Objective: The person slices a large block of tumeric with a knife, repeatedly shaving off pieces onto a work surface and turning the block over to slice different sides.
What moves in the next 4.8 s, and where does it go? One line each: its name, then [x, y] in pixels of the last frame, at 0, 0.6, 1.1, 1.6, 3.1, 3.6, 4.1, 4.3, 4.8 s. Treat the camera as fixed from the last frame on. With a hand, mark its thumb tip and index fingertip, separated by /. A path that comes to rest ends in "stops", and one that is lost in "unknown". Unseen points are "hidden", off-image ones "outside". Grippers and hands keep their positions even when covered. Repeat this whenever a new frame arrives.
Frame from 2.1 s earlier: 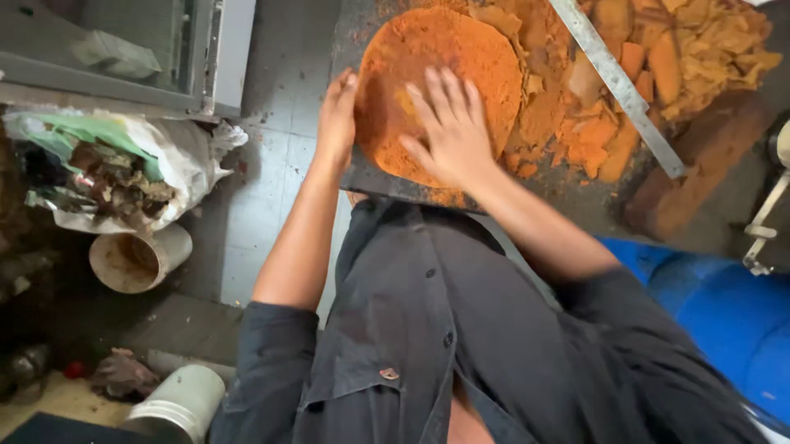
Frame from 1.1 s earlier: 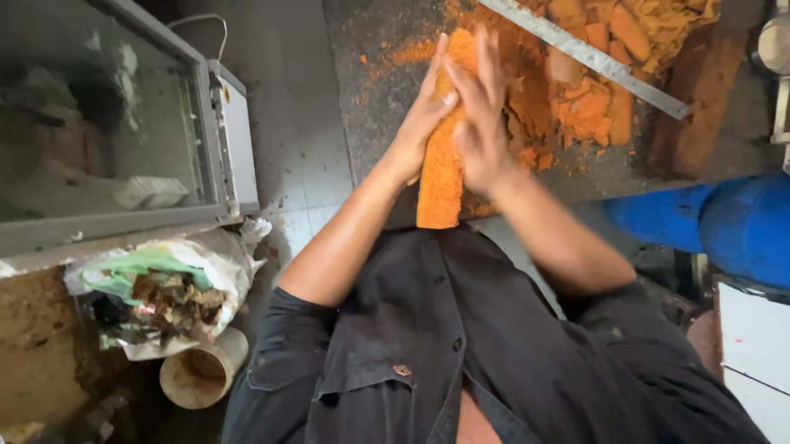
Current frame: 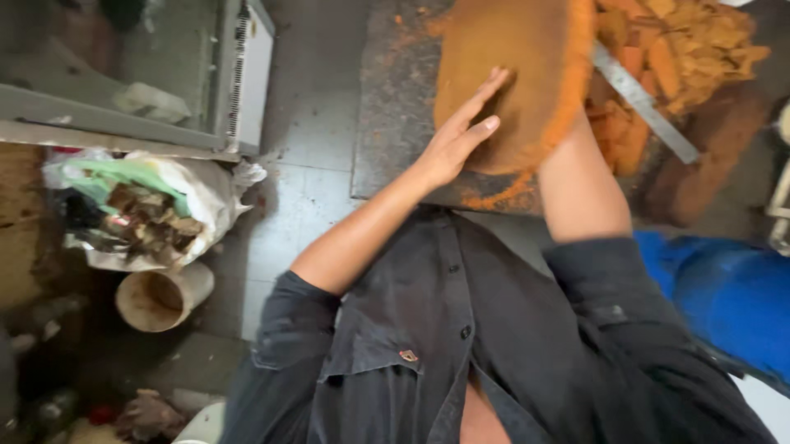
round orange slab: [512, 74] [482, 88] [453, 118] [452, 123] [412, 119] stops
long steel knife: [636, 96] [636, 96] [636, 96] hidden [502, 141] [493, 148] [478, 163] [501, 150] [494, 160]
left hand: [491, 125]/[492, 75] [518, 97]/[477, 33] [398, 125]/[372, 89] [431, 141]/[398, 94] [475, 132]/[479, 90] [474, 132]/[474, 90] [473, 130]/[470, 87] [474, 139]/[463, 90] [472, 140]/[465, 92]
right hand: [539, 16]/outside [525, 52]/[503, 21] [494, 141]/[529, 107] unknown

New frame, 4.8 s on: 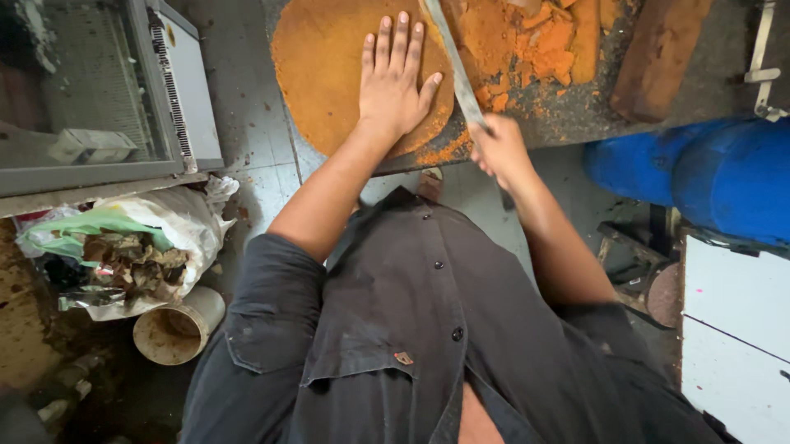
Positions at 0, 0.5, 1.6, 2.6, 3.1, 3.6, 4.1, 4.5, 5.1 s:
round orange slab: [363, 72] [361, 66] [382, 62] [405, 59] [420, 58] stops
long steel knife: [464, 89] [450, 108] [447, 124] [437, 134] [450, 120] [462, 122] [442, 140] [430, 140] [415, 154]
left hand: [437, 76]/[416, 22] [435, 73]/[414, 20] [441, 92]/[426, 42] [439, 95]/[419, 44] [432, 96]/[406, 46] [435, 99]/[411, 47] [435, 96]/[409, 46] stops
right hand: [474, 129]/[475, 142] [456, 132]/[459, 145] [449, 144]/[453, 157] [442, 150]/[446, 165] [471, 164]/[473, 177] [473, 177]/[476, 192] [447, 163]/[453, 180] [429, 155]/[433, 170] [435, 183]/[443, 190]

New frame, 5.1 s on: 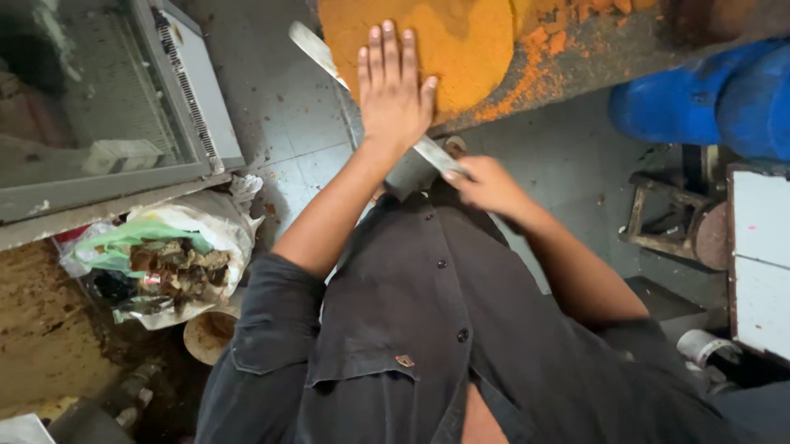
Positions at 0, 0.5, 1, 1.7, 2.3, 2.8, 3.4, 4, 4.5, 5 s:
round orange slab: [417, 39] [406, 42] [399, 44] [401, 40] [420, 26] [405, 44] [408, 43] [410, 41] [418, 35] [405, 38]
long steel knife: [420, 143] [420, 124] [387, 129] [468, 46] [491, 31] [458, 87] [442, 100] [435, 125] [421, 132] [430, 130]
left hand: [433, 74]/[403, 23] [319, 66]/[298, 43] [304, 73]/[284, 55] [332, 22]/outside [386, 65]/[326, 47] [406, 55]/[373, 6] [407, 57]/[374, 10] [411, 56]/[376, 8] [416, 55]/[380, 4] [401, 62]/[375, 8]
right hand: [445, 169]/[454, 176] [458, 168]/[468, 180] [431, 175]/[446, 180] [483, 91]/[486, 79] [499, 89]/[506, 55] [477, 132]/[478, 98] [450, 128]/[447, 94] [435, 142]/[430, 105] [442, 162]/[437, 134] [458, 162]/[451, 131]

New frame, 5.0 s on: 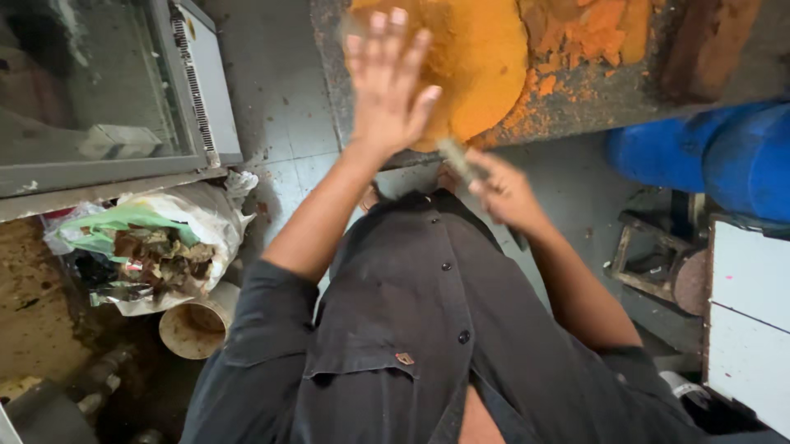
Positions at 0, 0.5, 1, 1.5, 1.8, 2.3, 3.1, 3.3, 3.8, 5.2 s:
round orange slab: [438, 62] [430, 59] [429, 57] [424, 55] [425, 56] [425, 45] [432, 37] [436, 36] [424, 36] [462, 33]
long steel knife: [449, 150] [501, 83] [412, 109] [406, 104] [406, 115] [407, 133] [426, 159] [440, 149] [442, 127] [592, 34]
left hand: [431, 84]/[413, 31] [340, 58]/[327, 30] [336, 55]/[318, 16] [332, 52]/[315, 12] [336, 47]/[318, 9] [346, 47]/[317, 13] [362, 37]/[327, 11] [354, 39]/[320, 16] [346, 70]/[324, 52] [380, 28]/[367, 20]
right hand: [474, 184]/[469, 154] [497, 130]/[510, 87] [428, 151]/[427, 112] [419, 147]/[420, 108] [420, 155]/[420, 117] [428, 180]/[426, 143] [458, 217]/[456, 183] [476, 200]/[473, 167] [474, 172]/[466, 137] [577, 82]/[586, 59]

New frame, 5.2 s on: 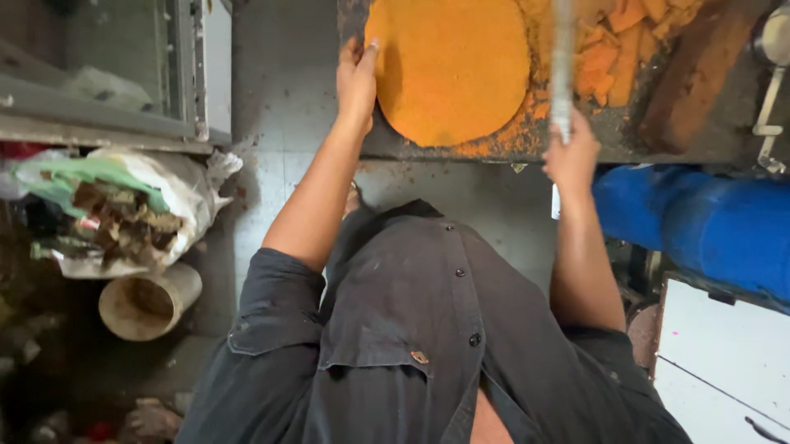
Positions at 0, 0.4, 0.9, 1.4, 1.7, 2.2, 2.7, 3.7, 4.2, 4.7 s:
round orange slab: [447, 62] [475, 70] [415, 23] [421, 9] [430, 9] [436, 26] [362, 3] [424, 8] [448, 15] [446, 26]
long steel knife: [562, 86] [554, 71] [526, 4] [494, 34] [498, 21] [509, 20] [511, 24] [491, 11] [510, 36] [517, 24]
left hand: [370, 41]/[359, 31] [442, 58]/[422, 31] outside outside [460, 4]/outside [462, 27]/outside outside [443, 31]/outside [471, 20]/outside [458, 25]/outside
right hand: [544, 127]/[554, 108] [532, 100]/[531, 101] [555, 86]/[555, 36] [536, 114]/[526, 69] [526, 102]/[521, 54] [530, 76]/[524, 24] [503, 73]/[504, 31] [513, 96]/[512, 47] [533, 119]/[534, 68] [535, 94]/[534, 38]

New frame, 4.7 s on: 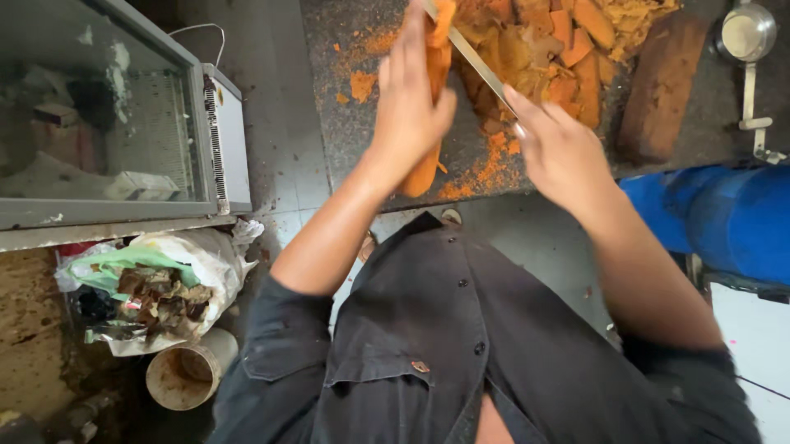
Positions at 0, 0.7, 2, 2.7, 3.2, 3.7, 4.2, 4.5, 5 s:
round orange slab: [430, 94] [396, 87] [418, 92] [433, 106] [430, 105] [431, 103] [385, 104] [389, 86] [401, 93]
long steel knife: [491, 81] [490, 90] [475, 89] [485, 81] [480, 83] [483, 62] [425, 83] [433, 72] [455, 110]
left hand: [440, 90]/[410, 9] [364, 68]/[363, 35] [444, 83]/[403, 17] [457, 95]/[422, 33] [450, 105]/[426, 29] [440, 118]/[429, 51] [351, 60]/[391, 41] [353, 49]/[400, 38] [425, 93]/[378, 24]
right hand: [522, 136]/[509, 91] [500, 129]/[491, 114] [510, 146]/[505, 110] [511, 125]/[499, 85] [518, 137]/[501, 97] [490, 83]/[484, 49] [418, 99]/[415, 73] [426, 84]/[425, 47] [511, 180]/[507, 147]

